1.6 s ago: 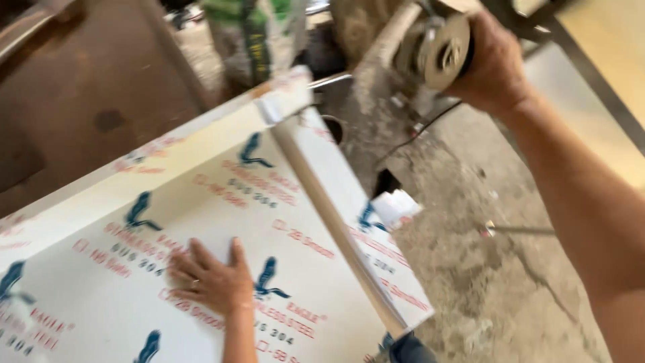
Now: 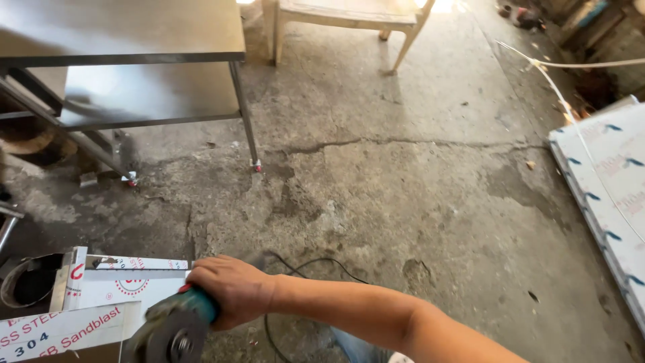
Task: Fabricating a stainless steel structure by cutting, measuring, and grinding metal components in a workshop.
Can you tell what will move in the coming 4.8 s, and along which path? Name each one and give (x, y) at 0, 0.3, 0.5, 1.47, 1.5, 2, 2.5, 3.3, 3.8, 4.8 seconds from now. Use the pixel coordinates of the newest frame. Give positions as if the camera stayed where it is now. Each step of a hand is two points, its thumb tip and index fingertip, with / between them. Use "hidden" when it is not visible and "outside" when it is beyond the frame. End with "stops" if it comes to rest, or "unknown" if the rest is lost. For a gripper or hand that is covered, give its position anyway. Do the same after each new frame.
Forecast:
teal corded angle grinder: (183, 319) (188, 239) (221, 253) (227, 293) (228, 293) (232, 295) (219, 296) (212, 292) (211, 298) (203, 300)
right hand: (210, 322)/(188, 282) (193, 267)/(184, 251) (212, 271)/(210, 260) (226, 297)/(217, 293) (226, 297)/(218, 294) (227, 282)/(221, 297) (209, 284)/(208, 292) (214, 302)/(203, 293) (210, 310)/(202, 297) (204, 312)/(196, 299)

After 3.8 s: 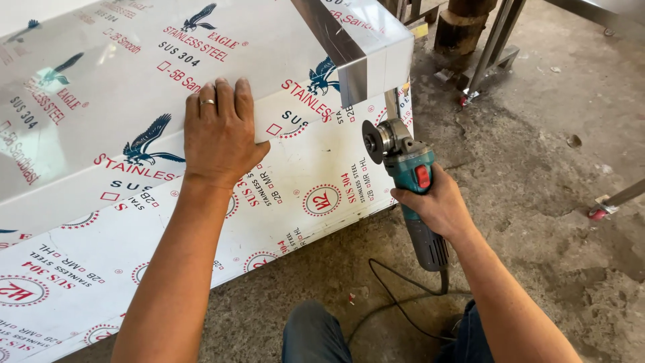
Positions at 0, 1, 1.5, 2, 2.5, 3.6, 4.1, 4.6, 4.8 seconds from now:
teal corded angle grinder: (414, 188) (410, 173) (407, 169) (403, 169) (404, 169) (402, 168) (401, 166) stops
right hand: (397, 193)/(409, 177) (395, 182)/(407, 166) (391, 177)/(403, 159) (389, 177)/(404, 158) (386, 179)/(403, 155) (386, 177)/(401, 157) (385, 178)/(400, 155) (385, 174)/(399, 150) (385, 172)/(399, 147)

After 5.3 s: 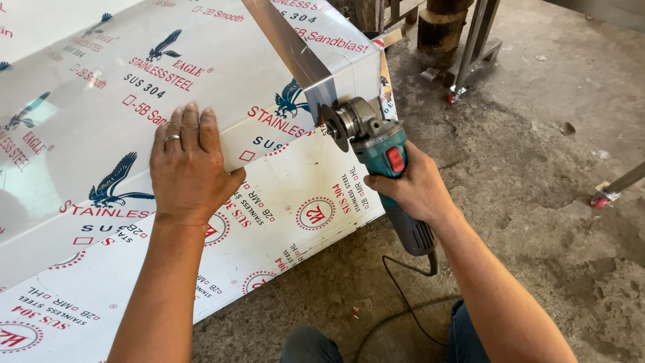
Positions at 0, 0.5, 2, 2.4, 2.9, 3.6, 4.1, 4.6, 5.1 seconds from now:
teal corded angle grinder: (387, 168) (388, 165) (388, 157) (390, 162) (391, 165) (390, 159) (389, 155) stops
right hand: (369, 181)/(383, 159) (369, 178)/(383, 158) (371, 170)/(378, 150) (374, 173)/(383, 154) (373, 178)/(384, 153) (371, 171)/(383, 153) (372, 168)/(380, 149) (372, 165)/(382, 146) (368, 161)/(377, 140)

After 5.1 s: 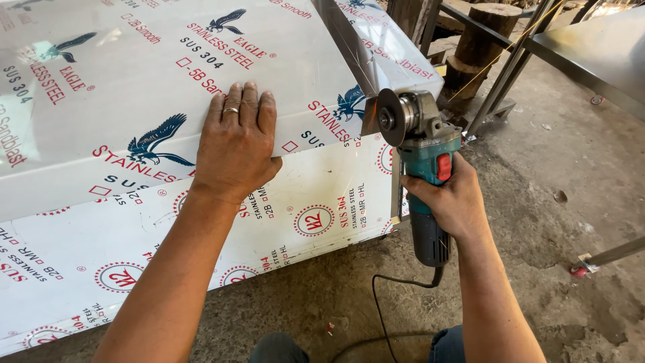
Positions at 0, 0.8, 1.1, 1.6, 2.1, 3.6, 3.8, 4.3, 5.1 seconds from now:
teal corded angle grinder: (426, 175) (420, 192) (419, 193) (418, 194) (427, 194) (465, 185) (451, 195) (429, 195) (424, 191)
left hand: (271, 151)/(265, 94) (265, 145)/(263, 94) (264, 141)/(264, 94) (269, 141)/(264, 93) (271, 142)/(267, 89) (288, 141)/(252, 98) (280, 134)/(248, 97) (273, 130)/(246, 99) (271, 129)/(247, 99)
right hand: (406, 181)/(417, 162) (402, 199)/(413, 186) (401, 201)/(411, 189) (401, 200)/(409, 189) (412, 201)/(417, 189) (439, 200)/(457, 178) (430, 200)/(448, 179) (410, 205)/(433, 190) (403, 200)/(427, 188)

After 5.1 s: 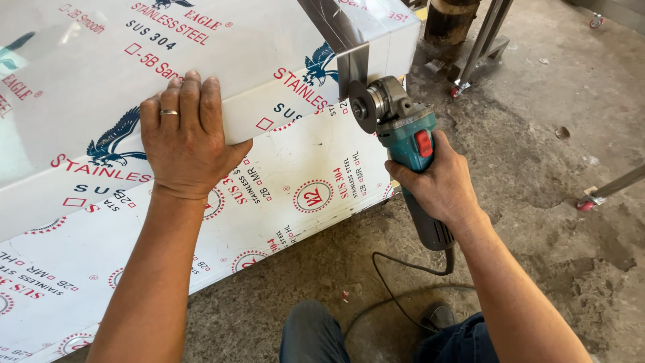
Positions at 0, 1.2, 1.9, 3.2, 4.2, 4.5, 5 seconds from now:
teal corded angle grinder: (411, 153) (413, 144) (414, 139) (414, 164) (416, 164) (414, 165) (409, 163)
left hand: (240, 114)/(206, 85) (243, 111)/(206, 86) (243, 114)/(206, 86) (242, 122)/(208, 88) (264, 132)/(210, 88) (254, 134)/(205, 91) (245, 129)/(203, 89)
right hand: (390, 167)/(414, 150) (392, 157)/(416, 137) (390, 154)/(415, 130) (395, 175)/(420, 158) (402, 178)/(429, 154) (399, 181)/(426, 157) (391, 175)/(417, 154)

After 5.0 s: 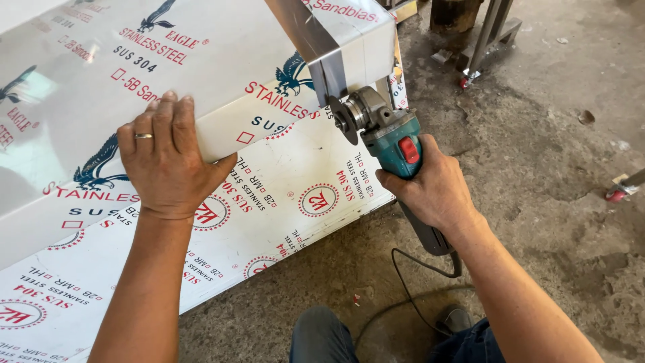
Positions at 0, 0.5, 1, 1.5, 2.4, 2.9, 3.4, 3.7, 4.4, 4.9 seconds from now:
teal corded angle grinder: (399, 161) (400, 156) (400, 153) (399, 151) (399, 149) (398, 147) (399, 144) (399, 142) stops
right hand: (381, 176)/(408, 152) (380, 171)/(408, 151) (378, 167)/(403, 145) (376, 164)/(404, 145) (376, 162)/(401, 141) (378, 160)/(402, 141) (379, 160)/(402, 139) (380, 157)/(404, 137) (380, 155)/(405, 132) (376, 154)/(404, 132)

